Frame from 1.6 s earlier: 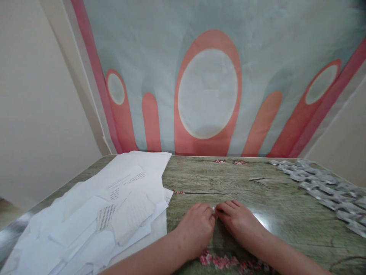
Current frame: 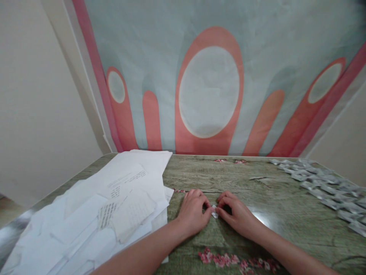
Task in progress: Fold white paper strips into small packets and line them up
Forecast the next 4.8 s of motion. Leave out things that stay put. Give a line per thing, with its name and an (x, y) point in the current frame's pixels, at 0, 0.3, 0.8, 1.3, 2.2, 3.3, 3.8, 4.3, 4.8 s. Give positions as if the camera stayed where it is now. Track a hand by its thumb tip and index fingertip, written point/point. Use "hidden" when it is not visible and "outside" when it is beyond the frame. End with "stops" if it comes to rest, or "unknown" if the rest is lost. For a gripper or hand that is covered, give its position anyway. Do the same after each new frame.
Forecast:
left hand: (213, 209)/(209, 208) (211, 207)/(209, 209) (211, 209)/(213, 205) (211, 214)/(216, 213) (213, 217)/(213, 212) (215, 218)/(218, 212) (215, 210)/(213, 212) (218, 211)/(217, 213) (217, 212)/(216, 216)
right hand: (219, 209)/(221, 213) (218, 207)/(221, 211) (218, 208)/(218, 208) (220, 208)/(216, 210) (224, 216)/(218, 212) (222, 210)/(218, 209) (220, 212)/(224, 220) (219, 214)/(225, 224) (230, 211)/(219, 202)

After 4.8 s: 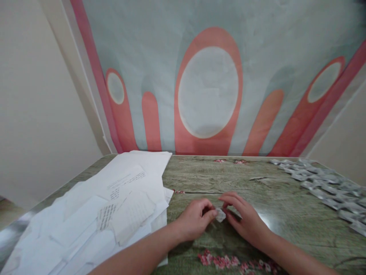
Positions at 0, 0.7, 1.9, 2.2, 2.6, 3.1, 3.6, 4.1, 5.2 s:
left hand: (217, 213)/(215, 217) (222, 222)/(217, 209) (216, 221)/(215, 220) (215, 217)/(214, 219) (215, 213)/(213, 214) (214, 215)/(211, 214) (214, 221)/(215, 217) (218, 226)/(216, 215) (221, 237)/(223, 230)
right hand: (229, 211)/(219, 203) (227, 211)/(222, 211) (222, 216)/(221, 221) (223, 216)/(221, 220) (220, 212)/(222, 218) (219, 211)/(221, 215) (219, 210)/(222, 213) (219, 210)/(221, 212) (219, 213)/(221, 214)

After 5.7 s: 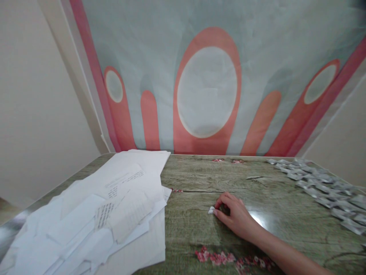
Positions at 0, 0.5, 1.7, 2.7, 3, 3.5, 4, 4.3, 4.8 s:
right hand: (216, 211)/(217, 211) (216, 211)/(217, 212) (217, 210)/(218, 214) (217, 210)/(218, 216) (216, 211)/(217, 216) (216, 211)/(219, 219) (215, 210)/(218, 218) (217, 210)/(221, 220) (217, 206)/(219, 215)

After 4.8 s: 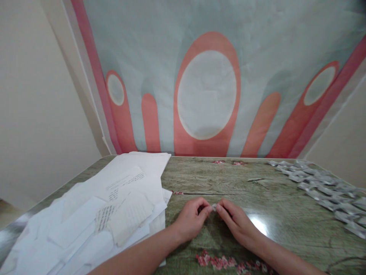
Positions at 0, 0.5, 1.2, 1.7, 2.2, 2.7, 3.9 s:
left hand: (211, 209)/(210, 214) (213, 211)/(213, 214) (212, 213)/(212, 216) (211, 206)/(212, 210) (211, 206)/(208, 211) (210, 204)/(209, 209) (209, 204)/(207, 204)
right hand: (217, 208)/(220, 218) (217, 211)/(224, 223) (217, 213)/(216, 219) (218, 207)/(216, 213) (219, 207)/(220, 215) (219, 206)/(217, 211) (218, 208)/(212, 206)

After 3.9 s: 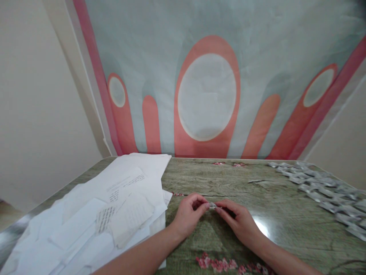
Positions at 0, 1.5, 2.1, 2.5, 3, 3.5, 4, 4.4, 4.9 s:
left hand: (209, 206)/(207, 206) (212, 210)/(212, 210) (212, 207)/(211, 209) (212, 208)/(214, 208) (211, 208)/(214, 209) (208, 201)/(208, 203) (207, 199)/(206, 201) (214, 210)/(212, 207) (213, 210)/(212, 211)
right hand: (218, 210)/(213, 208) (219, 210)/(217, 212) (221, 206)/(219, 209) (221, 207)/(218, 210) (219, 208)/(217, 212) (219, 206)/(217, 209) (222, 203)/(220, 205) (220, 208)/(219, 209) (219, 211)/(218, 210)

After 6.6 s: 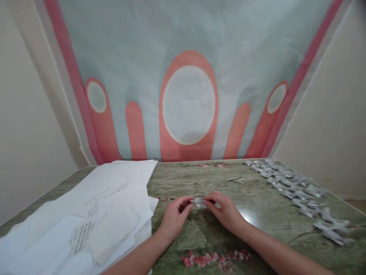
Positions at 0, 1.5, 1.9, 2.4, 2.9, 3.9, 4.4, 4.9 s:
small folded white paper packet: (198, 202) (365, 238) outside outside hidden hidden hidden hidden
off-white printed paper piece: (112, 229) (112, 229) (112, 229) (112, 229) (112, 229) (105, 227) (110, 238) (179, 250)
left hand: (192, 205)/(195, 202) (195, 207)/(196, 203) (195, 206)/(197, 204) outside outside (121, 242)/(126, 231) (114, 233)/(120, 232) (182, 217)/(185, 224)
right hand: (206, 201)/(203, 204) outside/(364, 234) outside (229, 220)/(221, 216) (185, 222)/(180, 223) (185, 225)/(178, 226) (185, 225)/(178, 226) (204, 234)/(185, 229)

